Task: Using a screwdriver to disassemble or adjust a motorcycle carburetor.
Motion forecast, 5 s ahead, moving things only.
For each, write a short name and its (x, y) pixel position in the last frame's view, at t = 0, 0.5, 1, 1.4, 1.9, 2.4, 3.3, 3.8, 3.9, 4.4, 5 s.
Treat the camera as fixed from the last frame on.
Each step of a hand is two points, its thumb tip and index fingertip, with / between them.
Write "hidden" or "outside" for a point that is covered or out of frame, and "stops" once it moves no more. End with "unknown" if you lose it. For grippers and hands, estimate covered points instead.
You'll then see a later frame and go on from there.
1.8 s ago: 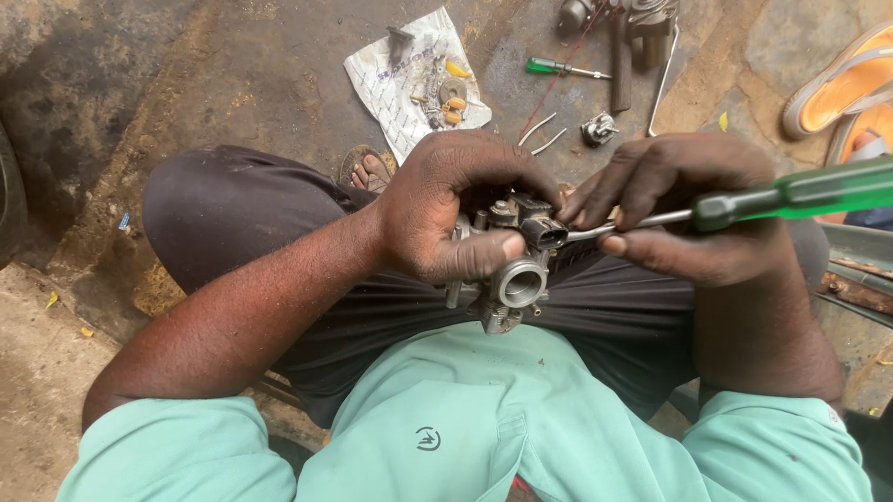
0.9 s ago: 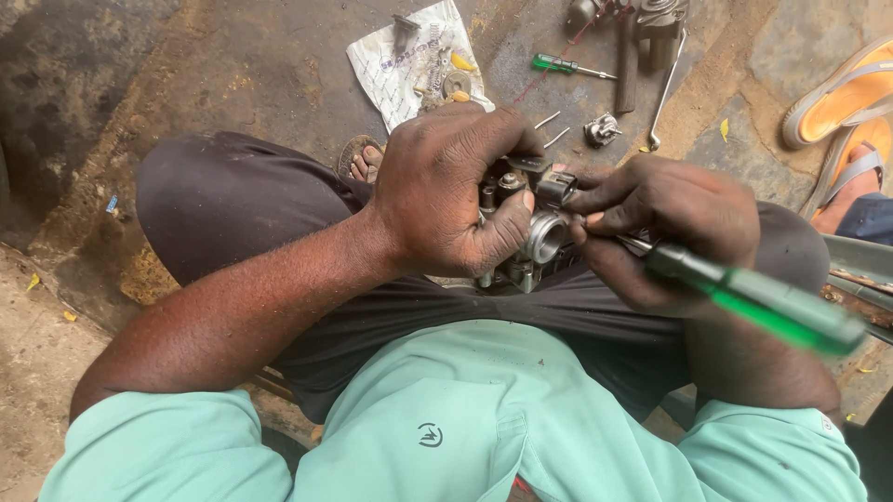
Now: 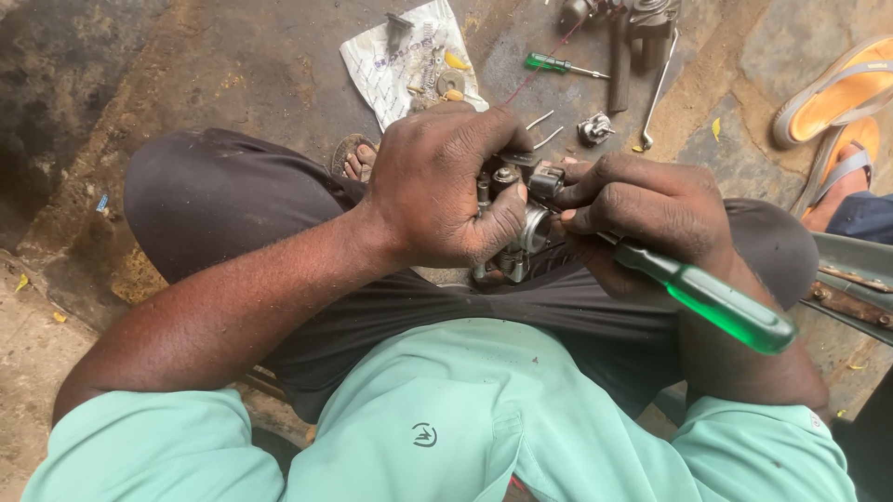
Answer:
metal carburetor body: (518, 216) (519, 217) (522, 219) (524, 221) (522, 220) (518, 212) (519, 225) (510, 199) (511, 192) (511, 225) (509, 231)
large green-handled screwdriver: (663, 271) (661, 276) (658, 283) (682, 270) (694, 253) (692, 253) (706, 241) (665, 280) (648, 298) (658, 283) (635, 288)
left hand: (513, 193)/(513, 155) (513, 190)/(514, 156) (514, 193)/(515, 153) (518, 198)/(518, 156) (514, 195)/(514, 157) (508, 182)/(507, 146) (539, 201)/(513, 165) (549, 230)/(501, 165) (548, 226)/(501, 164) (548, 211)/(506, 160) (553, 209)/(508, 161)
right hand: (556, 219)/(585, 221) (558, 219)/(580, 228) (565, 228)/(581, 218) (570, 222)/(589, 223) (567, 216)/(596, 215) (578, 214)/(603, 209) (585, 230)/(602, 215) (542, 236)/(564, 230) (535, 230)/(553, 229) (550, 221)/(567, 214) (534, 221)/(556, 220)

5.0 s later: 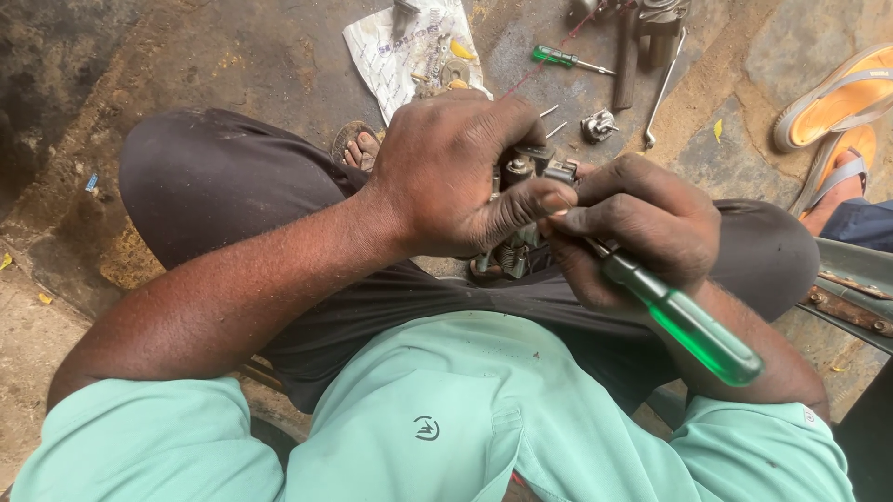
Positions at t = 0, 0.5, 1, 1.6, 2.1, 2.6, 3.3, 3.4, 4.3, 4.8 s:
metal carburetor body: (519, 226) (527, 225) (526, 221) (523, 218) (519, 210) (520, 220) (512, 239) (514, 244) (521, 259) (491, 277)
large green-handled screwdriver: (647, 289) (716, 221) (711, 202) (699, 216) (676, 219) (695, 214) (713, 245) (722, 256) (813, 218) (783, 213)
left hand: (568, 204)/(520, 154) (519, 144)/(528, 162) (503, 138)/(539, 151) (501, 144)/(532, 159) (485, 112)/(527, 142) (497, 143)/(530, 155) (496, 153)/(542, 171) (504, 159)/(549, 172) (517, 188)/(547, 211) (480, 118)/(542, 242)
right hand: (545, 216)/(568, 216) (605, 207)/(623, 196) (602, 196)/(620, 193) (591, 201)/(608, 188) (585, 193)/(603, 181) (588, 195)/(604, 186) (593, 218)/(614, 212) (594, 228)/(616, 222) (710, 181)/(733, 162) (703, 195)/(703, 161)

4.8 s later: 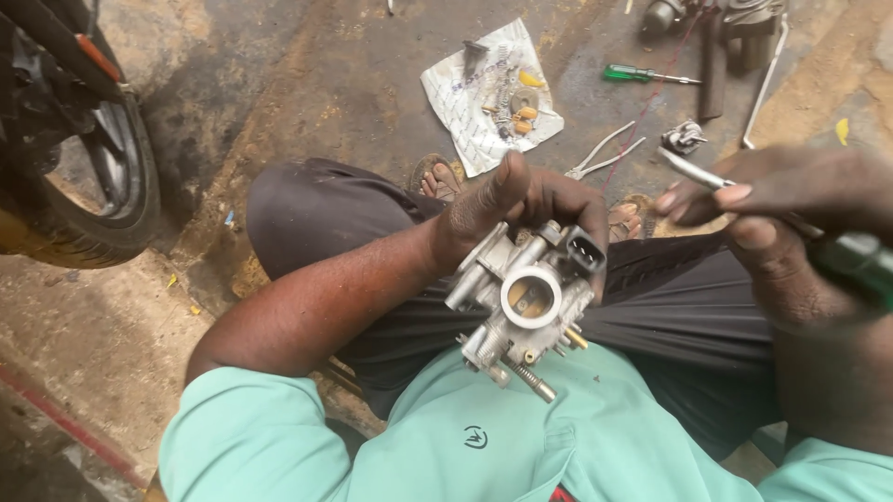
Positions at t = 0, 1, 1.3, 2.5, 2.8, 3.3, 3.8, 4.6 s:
metal carburetor body: (523, 298) (573, 139) (561, 126) (579, 155) (579, 154) (577, 153) stops
large green-handled screwdriver: (816, 237) (742, 198) (781, 189) (713, 250) (718, 237) (726, 240) (694, 263) (715, 257)
dirty cotton waste rag: hidden (579, 234) (540, 242) (531, 252) (532, 253) (530, 249) stops
left hand: (503, 165)/(578, 268) (527, 145)/(563, 105) (506, 109)/(562, 106) (538, 116)/(563, 137) (540, 106)/(557, 132) (542, 107)/(579, 139) (538, 114)/(566, 133) (533, 110)/(562, 124)
right hand: (732, 221)/(726, 189) (639, 176)/(660, 161) (685, 163)/(692, 117) (619, 213)/(631, 199) (623, 209)/(630, 197) (621, 210)/(628, 195) (607, 223)/(611, 201) (602, 229)/(610, 216)

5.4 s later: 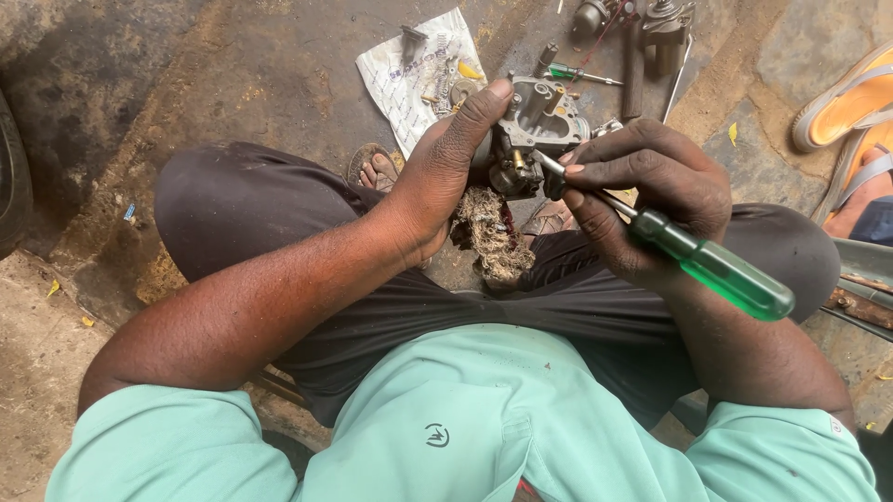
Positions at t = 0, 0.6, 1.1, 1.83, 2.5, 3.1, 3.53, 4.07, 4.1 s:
metal carburetor body: (532, 132) (527, 121) (465, 105) (489, 88) (493, 92) (488, 94) (523, 69) (526, 125) (526, 125)
large green-handled screwdriver: (663, 233) (621, 245) (547, 234) (579, 233) (589, 243) (588, 246) (638, 239) (661, 236) (657, 231)
dirty cotton waste rag: (491, 234) (494, 223) (463, 212) (475, 199) (488, 207) (488, 206) (525, 192) (516, 230) (515, 231)
left hand: (496, 93)/(520, 121) (495, 103)/(512, 126) (450, 100)/(479, 94) (463, 82)/(481, 76) (482, 108)/(474, 81) (494, 118)/(483, 89) (509, 123)/(494, 83) (489, 109)/(512, 111) (484, 109)/(516, 116)
right hand: (566, 194)/(574, 180) (549, 182)/(558, 171) (526, 198)/(536, 165) (542, 191)/(559, 169) (548, 203)/(554, 195) (547, 201)/(558, 195) (595, 179)/(613, 174) (572, 184)/(591, 174) (568, 183)/(586, 174)

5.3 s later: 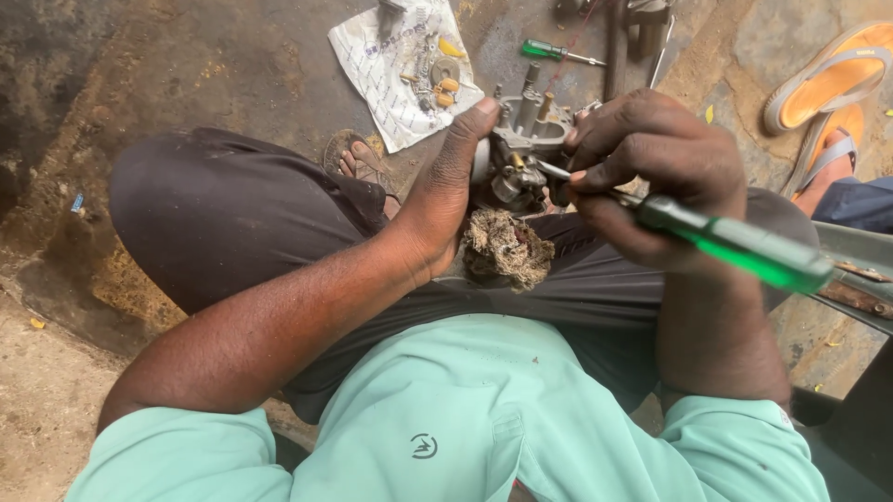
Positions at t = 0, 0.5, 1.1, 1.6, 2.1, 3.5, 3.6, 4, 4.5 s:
large green-handled screwdriver: (679, 222) (688, 229) (699, 236) (673, 222) (680, 225) (677, 220) (657, 231) (642, 249) (640, 242)
left hand: (485, 107)/(498, 115) (493, 109)/(507, 121) (488, 107)/(511, 124) (482, 99)/(504, 119) (480, 107)/(499, 114) (482, 105)/(512, 127) (484, 105)/(515, 128) (489, 108)/(508, 118) (479, 111)/(507, 122)
right hand: (574, 194)/(595, 187) (582, 213)/(599, 196) (584, 209)/(602, 189) (557, 185)/(585, 181) (555, 175)/(592, 178) (563, 192)/(596, 182) (557, 191)/(585, 183) (553, 209)/(555, 199) (563, 192)/(564, 188)

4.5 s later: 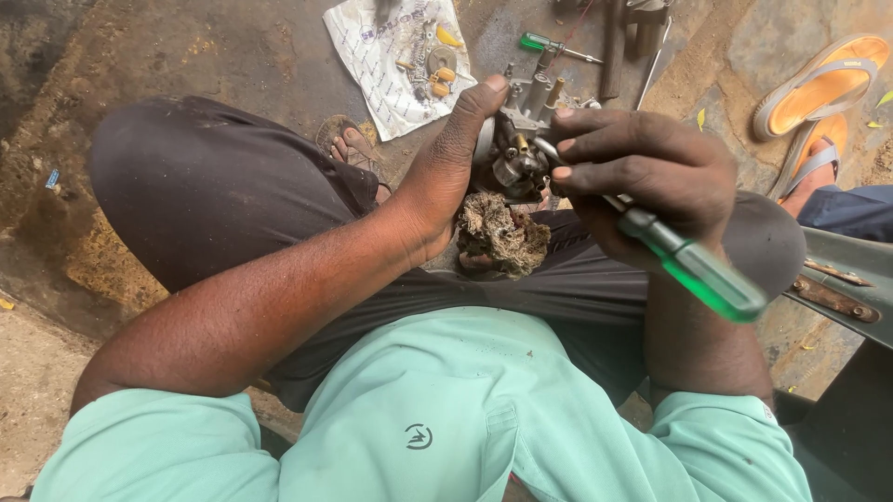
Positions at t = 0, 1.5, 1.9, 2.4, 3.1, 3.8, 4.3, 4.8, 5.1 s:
metal carburetor body: (525, 131) (521, 130) (525, 132) (521, 118) (520, 123) (514, 101) (515, 94) (506, 87) (516, 85)
large green-handled screwdriver: (647, 230) (643, 231) (645, 240) (669, 224) (653, 202) (597, 233) (588, 228) (557, 248) (544, 243)
dirty cotton waste rag: (502, 233) (502, 234) (498, 228) (493, 213) (494, 215) (498, 193) (494, 191) (481, 194) (487, 193)
left hand: (486, 93)/(509, 110) (488, 90)/(503, 110) (493, 99)/(506, 104) (492, 80)/(503, 139) (513, 108)/(502, 133) (485, 78)/(490, 110) (494, 84)/(488, 111) (478, 73)/(495, 117) (488, 76)/(505, 117)
right hand: (570, 179)/(573, 174) (562, 172)/(564, 170) (559, 191)/(555, 189) (550, 183)/(563, 182) (547, 158)/(571, 149) (533, 166)/(552, 174) (521, 163)/(539, 174) (515, 165)/(536, 193) (509, 168)/(537, 191)

